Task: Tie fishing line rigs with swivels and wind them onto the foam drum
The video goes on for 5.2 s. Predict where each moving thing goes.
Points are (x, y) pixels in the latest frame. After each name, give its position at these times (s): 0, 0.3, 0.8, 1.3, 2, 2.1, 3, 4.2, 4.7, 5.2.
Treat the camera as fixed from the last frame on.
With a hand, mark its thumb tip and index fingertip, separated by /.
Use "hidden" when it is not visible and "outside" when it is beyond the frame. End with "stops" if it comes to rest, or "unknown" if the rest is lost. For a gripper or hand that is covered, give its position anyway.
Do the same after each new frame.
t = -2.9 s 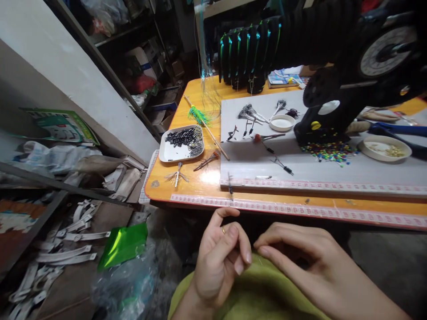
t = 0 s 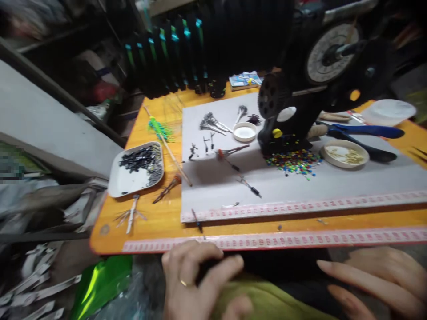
black swivel connector with metal clip: (198, 223) (200, 238) (205, 277) outside (229, 311) (231, 313) hidden hidden (193, 239) (196, 279)

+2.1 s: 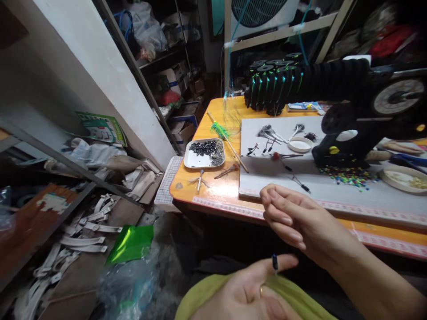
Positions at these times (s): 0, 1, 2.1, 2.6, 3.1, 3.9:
black swivel connector with metal clip: (275, 263) hidden hidden (266, 197) (264, 222) (260, 269)
left hand: (286, 302)/(294, 266) (259, 240)/(285, 274) (265, 198)/(271, 226) (275, 201)/(269, 229) (266, 214)/(274, 247) (255, 232)/(282, 268)
right hand: (266, 190)/(268, 205) (271, 187)/(267, 203) (264, 196)/(246, 200) (271, 168)/(268, 200) (275, 169)/(282, 199) (272, 173)/(290, 197)

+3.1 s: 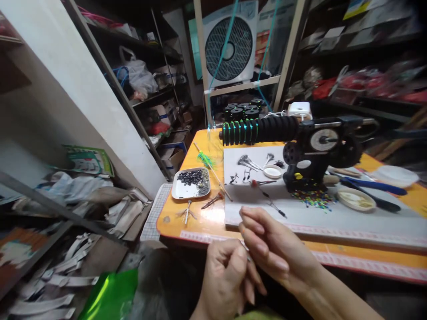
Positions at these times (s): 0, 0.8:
black swivel connector with metal clip: (246, 256) (246, 313)
left hand: (245, 249)/(258, 285) (237, 269)/(266, 308)

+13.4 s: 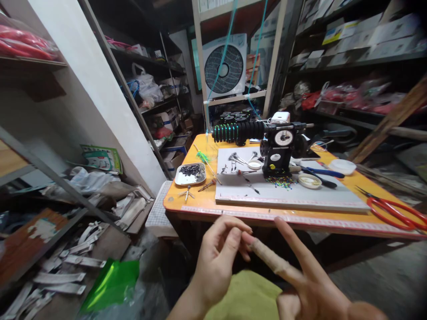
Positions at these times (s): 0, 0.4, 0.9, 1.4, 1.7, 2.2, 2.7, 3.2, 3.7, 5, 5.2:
black swivel connector with metal clip: hidden hidden hidden hidden hidden hidden (227, 192) (233, 216) (227, 173) hidden hidden
left hand: (245, 232)/(251, 237) (274, 265)/(274, 266) (243, 230)/(244, 225) (220, 176)/(227, 181) (209, 191)/(215, 191) (227, 174)/(233, 174) (222, 190)/(235, 203) (225, 207)/(239, 227) (226, 188)/(236, 182) (221, 183)/(233, 196) (221, 187)/(235, 198)
right hand: (337, 281)/(279, 218) (272, 268)/(265, 223) unknown

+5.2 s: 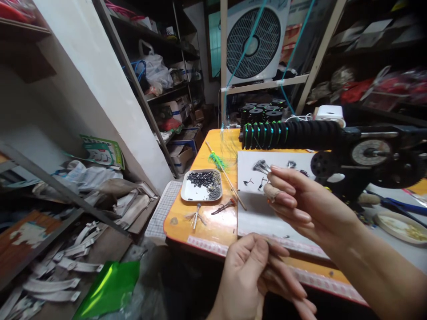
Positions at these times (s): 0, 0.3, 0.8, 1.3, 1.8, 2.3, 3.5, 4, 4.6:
black swivel connector with metal clip: hidden hidden hidden hidden hidden (264, 260) (273, 268) hidden hidden
left hand: (258, 235)/(283, 259) (258, 248)/(282, 282) (254, 256)/(280, 287) (254, 256)/(278, 287) (271, 201)/(267, 180) (279, 205)/(278, 219) (263, 245)/(271, 264) (242, 231)/(251, 238) (252, 238)/(258, 212)
right hand: (268, 170)/(293, 192) (266, 172)/(289, 194) (265, 172)/(287, 194) (267, 171)/(287, 194) (270, 163)/(256, 185) (267, 173)/(277, 199) (259, 177)/(263, 197) (271, 172)/(264, 168) (275, 168)/(272, 189)

